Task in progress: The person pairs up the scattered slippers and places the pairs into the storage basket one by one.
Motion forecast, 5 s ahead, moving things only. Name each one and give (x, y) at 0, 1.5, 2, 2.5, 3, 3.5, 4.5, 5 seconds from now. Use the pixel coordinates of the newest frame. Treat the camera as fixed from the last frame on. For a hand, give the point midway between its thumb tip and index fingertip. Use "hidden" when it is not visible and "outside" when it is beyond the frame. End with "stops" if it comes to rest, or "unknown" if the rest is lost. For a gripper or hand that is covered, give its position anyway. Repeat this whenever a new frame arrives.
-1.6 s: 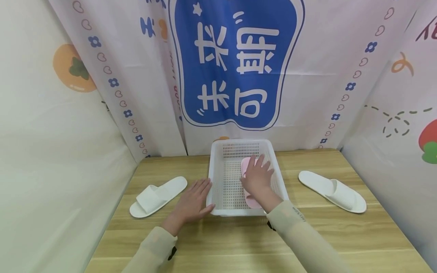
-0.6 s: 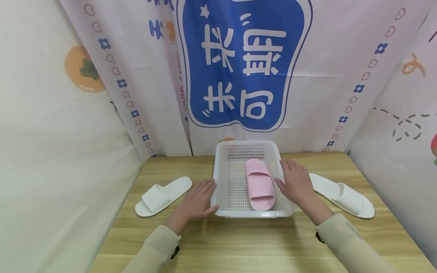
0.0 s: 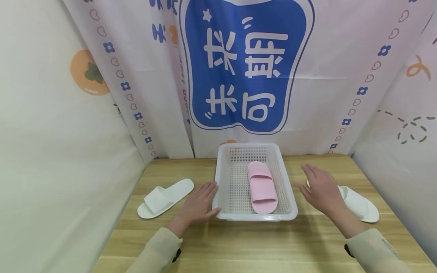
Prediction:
left hand: (213, 196) (167, 192) (160, 193) (159, 194) (159, 196) (159, 195) stops
right hand: (295, 176) (336, 191) (336, 197) (335, 199) (336, 199) (336, 198) (338, 196) (341, 194)

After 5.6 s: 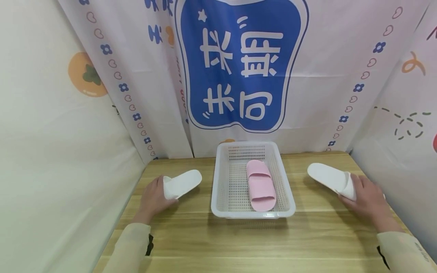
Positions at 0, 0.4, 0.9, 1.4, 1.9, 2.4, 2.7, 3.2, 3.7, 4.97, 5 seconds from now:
white slipper: (173, 189) (178, 181) (189, 176) (197, 175) (202, 175) (206, 176) (209, 177) (212, 177) (215, 178) (225, 182) (225, 182)
white slipper: (343, 184) (341, 177) (338, 171) (332, 165) (325, 165) (316, 166) (310, 168) (301, 171) (292, 175) (275, 181) (274, 181)
left hand: (165, 188) (169, 182) (178, 176) (187, 174) (192, 174) (196, 175) (199, 176) (202, 176) (206, 178) (217, 182) (218, 182)
right hand: (340, 186) (339, 180) (335, 174) (332, 169) (325, 169) (316, 171) (311, 173) (301, 176) (294, 180) (278, 186) (278, 186)

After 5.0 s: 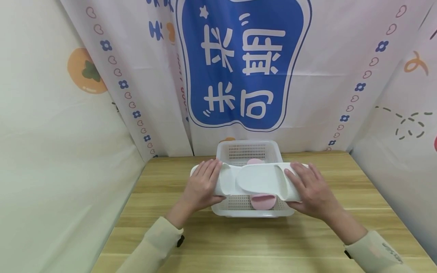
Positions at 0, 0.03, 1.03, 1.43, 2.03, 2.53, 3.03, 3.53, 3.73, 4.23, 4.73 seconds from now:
white slipper: (226, 180) (226, 181) (227, 181) (228, 182) (232, 183) (234, 183) (237, 183) (237, 183) (238, 183) (240, 184) (241, 185)
white slipper: (276, 180) (275, 180) (268, 183) (266, 182) (264, 183) (262, 183) (260, 184) (259, 184) stops
left hand: (218, 180) (218, 180) (225, 182) (228, 182) (231, 181) (233, 182) (235, 182) (236, 182) (236, 183) (238, 184) (240, 184)
right hand: (279, 185) (279, 185) (272, 187) (269, 187) (268, 187) (264, 188) (263, 190) (260, 189) (257, 188) (256, 189) (253, 189)

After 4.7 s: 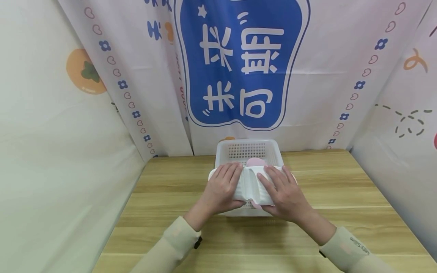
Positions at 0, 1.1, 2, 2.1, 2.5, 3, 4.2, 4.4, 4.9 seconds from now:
white slipper: (256, 185) (255, 186) (254, 187) (254, 188) (253, 190) (252, 193) (253, 194) (252, 195) (254, 191)
right hand: (252, 189) (248, 190) (248, 194) (248, 195) (252, 203) (251, 207) (251, 207) (249, 207) (251, 203)

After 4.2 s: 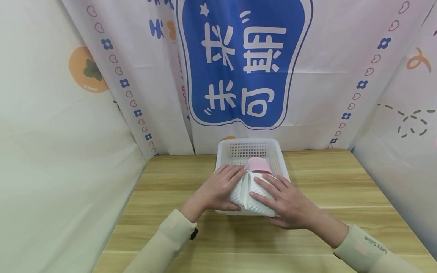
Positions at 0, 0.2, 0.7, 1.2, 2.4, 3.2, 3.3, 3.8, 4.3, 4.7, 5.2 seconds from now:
white slipper: (240, 190) (239, 191) (240, 184) (244, 175) (250, 165) (247, 156) (247, 155) (246, 154) (244, 155) (242, 156) (240, 157)
white slipper: (254, 193) (254, 194) (255, 190) (259, 183) (261, 174) (256, 168) (255, 168) (252, 167) (248, 167) (245, 168) (243, 168)
left hand: (237, 189) (237, 188) (235, 186) (226, 184) (216, 189) stops
right hand: (252, 206) (251, 206) (252, 201) (256, 195) (259, 183) (249, 175) (249, 174) (245, 172) (241, 170) (238, 168) (234, 167)

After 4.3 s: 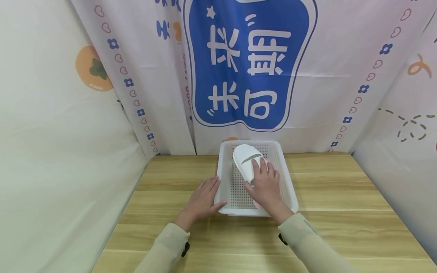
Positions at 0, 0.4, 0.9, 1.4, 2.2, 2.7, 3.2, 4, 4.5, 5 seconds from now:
white slipper: (247, 156) (245, 157) (243, 157) (242, 158) (238, 161) (237, 163) stops
white slipper: (251, 168) (248, 169) (246, 169) (244, 170) (240, 175) (238, 178) stops
right hand: (243, 171) (240, 169) (236, 168) (234, 168) (230, 169) (228, 171) (227, 172) stops

